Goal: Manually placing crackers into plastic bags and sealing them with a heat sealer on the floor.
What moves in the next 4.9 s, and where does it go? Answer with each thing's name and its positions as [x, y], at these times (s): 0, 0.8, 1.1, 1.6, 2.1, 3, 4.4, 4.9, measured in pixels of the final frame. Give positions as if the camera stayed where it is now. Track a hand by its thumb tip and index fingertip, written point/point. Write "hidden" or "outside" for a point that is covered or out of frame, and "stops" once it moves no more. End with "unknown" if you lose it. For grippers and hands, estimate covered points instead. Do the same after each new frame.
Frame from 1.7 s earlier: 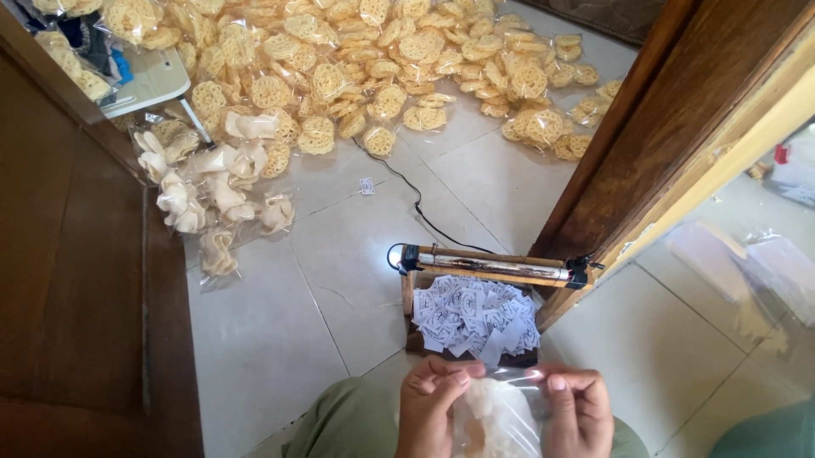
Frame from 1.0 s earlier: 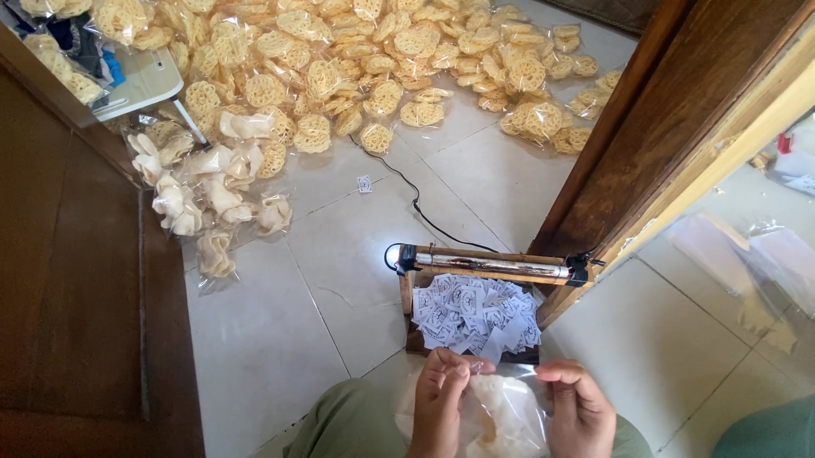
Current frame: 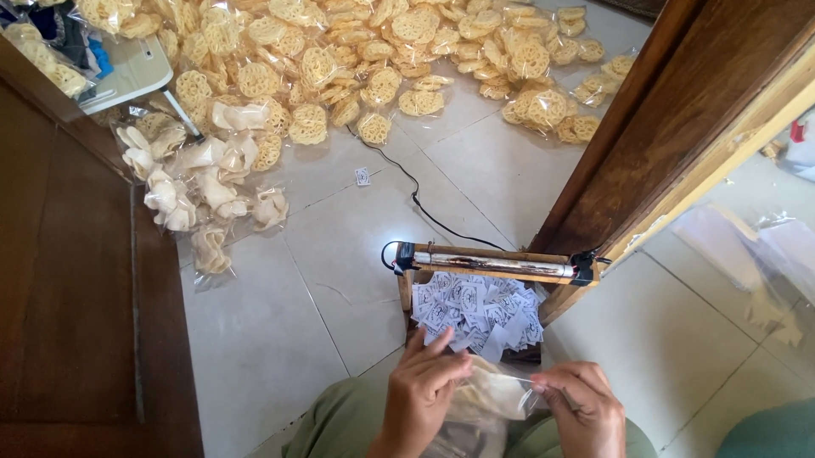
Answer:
clear bag of white crackers: [490, 397] [485, 296] [486, 285] [486, 281] [487, 282] [484, 456] [183, 249] [183, 249]
clear plastic bag: hidden hidden hidden hidden hidden hidden [476, 418] [511, 453]
left hand: [465, 370]/[468, 371] [447, 289]/[449, 291] [450, 280]/[450, 283] [449, 277]/[450, 278] [453, 282]/[451, 284] [454, 385]/[448, 387] [457, 400]/[456, 401] [490, 446]/[501, 448]
right hand: [538, 389]/[535, 383] [534, 297]/[527, 299] [534, 288]/[527, 289] [534, 286]/[527, 287] [538, 295]/[529, 295] [525, 407]/[527, 410] unknown

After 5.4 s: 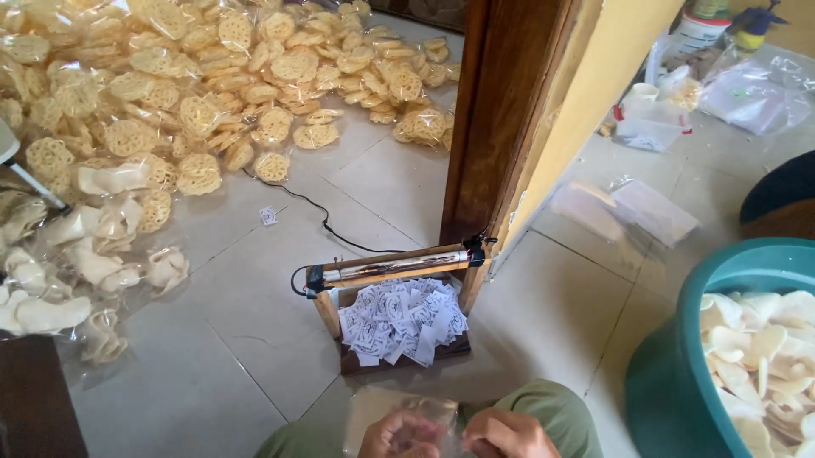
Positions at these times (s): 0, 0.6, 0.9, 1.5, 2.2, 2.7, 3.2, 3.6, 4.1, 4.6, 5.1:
clear plastic bag: [439, 436] [354, 402] [401, 394] [420, 392] [438, 414] [442, 413] [434, 412] [433, 414] [430, 419] [452, 411] [433, 399]
teal basin of crackers: [749, 359] [749, 359] [769, 358] [721, 300] [672, 291] stops
small rounded white cracker: hidden hidden hidden hidden hidden hidden hidden [645, 294] [485, 366] [459, 407] [439, 387]
left hand: [427, 444]/[428, 434] [328, 390]/[343, 385] [372, 383]/[385, 382] [390, 380]/[404, 378] [431, 408]/[428, 397] [432, 427]/[426, 434] [411, 410]/[410, 402] [415, 411]/[415, 406] [455, 410]/[456, 400] [449, 412]/[445, 414] [421, 377]/[419, 376]
right hand: [472, 441]/[475, 442] [608, 364]/[663, 333] [655, 380]/[678, 378] [562, 325]/[576, 302] [472, 424]/[457, 416] [563, 369]/[535, 344] [640, 334]/[640, 332] [655, 314]/[660, 324] [510, 373]/[486, 338] [561, 304]/[550, 293] [667, 273]/[663, 258]

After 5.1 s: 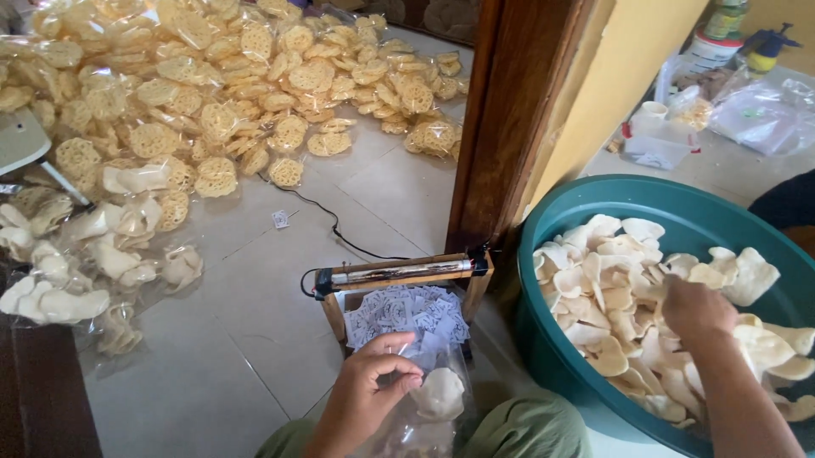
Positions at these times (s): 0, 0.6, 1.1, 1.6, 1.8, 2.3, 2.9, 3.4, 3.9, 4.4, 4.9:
clear plastic bag: [433, 405] [476, 389] [458, 438] [470, 414] [447, 398] [464, 382] [460, 405] [442, 405] [440, 395] [425, 402] [434, 416]
long curved white cracker: hidden [487, 357] [462, 434] [466, 410] [445, 394] [461, 383] [451, 409] hidden hidden hidden hidden
wavy white cracker: hidden hidden hidden hidden hidden hidden [482, 341] [453, 381] [454, 388] hidden hidden
left hand: [422, 383]/[420, 381] [467, 406]/[466, 399] [480, 419]/[483, 410] [451, 455]/[463, 388] [428, 421]/[442, 363] [455, 412]/[450, 366] [446, 444]/[448, 371] [436, 420]/[432, 375] [438, 421]/[428, 367] [418, 399]/[415, 357] [424, 385]/[428, 381]
right hand: [672, 293]/[669, 278] [510, 345]/[495, 326] [484, 406]/[487, 409] [525, 335]/[509, 328] [591, 309]/[583, 287] [614, 259]/[608, 248] [502, 322]/[490, 308] [463, 353]/[452, 342] [452, 351]/[443, 329] [446, 367]/[440, 366] [436, 373]/[432, 375]

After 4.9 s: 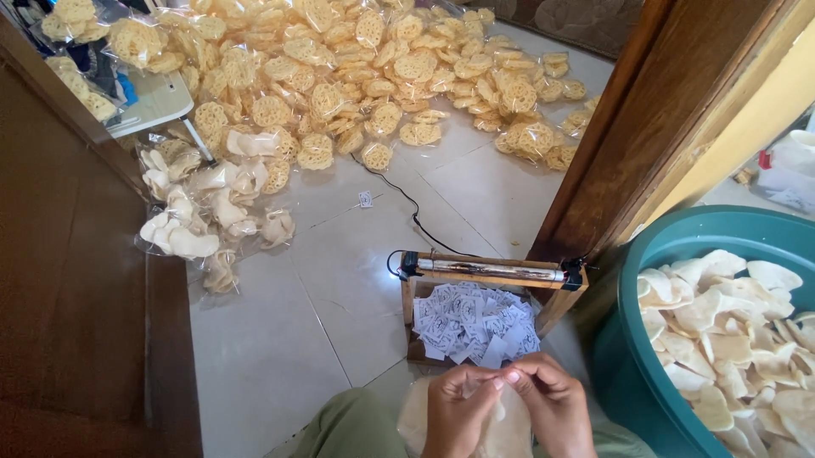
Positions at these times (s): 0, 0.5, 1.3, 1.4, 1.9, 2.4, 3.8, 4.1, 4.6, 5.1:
clear plastic bag: [504, 420] [491, 413] [503, 411] [502, 413] [499, 401] [498, 406] [496, 390] [492, 365] [479, 364] [487, 329]
left hand: [500, 386]/[505, 383] [488, 386]/[492, 364] [504, 383]/[505, 378] [503, 381]/[501, 383] [468, 374]/[463, 351] [461, 362]/[472, 369] [473, 381]/[483, 361] [469, 368]/[468, 360] [449, 321]/[448, 321] [450, 295]/[451, 294]
right hand: [509, 377]/[505, 378] [517, 381]/[507, 372] [531, 373]/[530, 378] [530, 374]/[530, 377] [543, 370]/[540, 359] [552, 365]/[547, 371] [535, 379]/[529, 363] [535, 376]/[530, 372] [529, 330]/[519, 335] [528, 298]/[523, 298]

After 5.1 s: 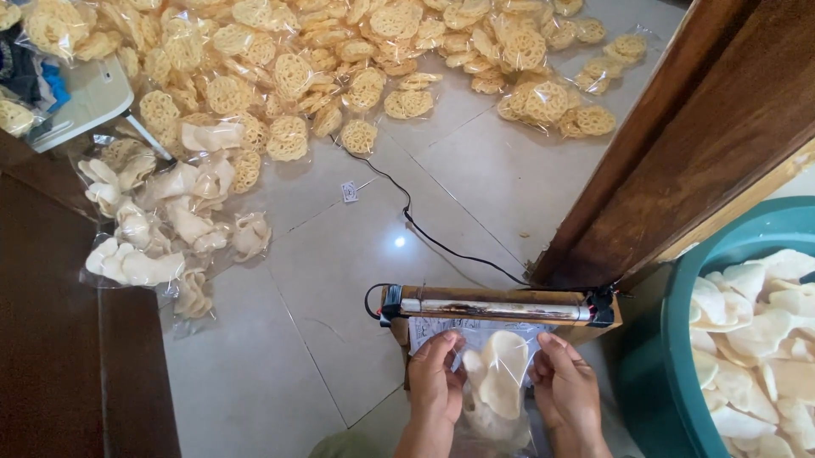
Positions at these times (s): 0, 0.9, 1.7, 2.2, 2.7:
clear plastic bag: [497, 382] [497, 371] [495, 369] [514, 423] outside
left hand: [449, 339]/[450, 337] [452, 324]/[449, 325] [452, 322]/[450, 324] [480, 409]/[480, 404] outside
right hand: [547, 339]/[542, 338] [548, 327]/[544, 323] [549, 331]/[545, 326] [592, 412]/[591, 391] outside

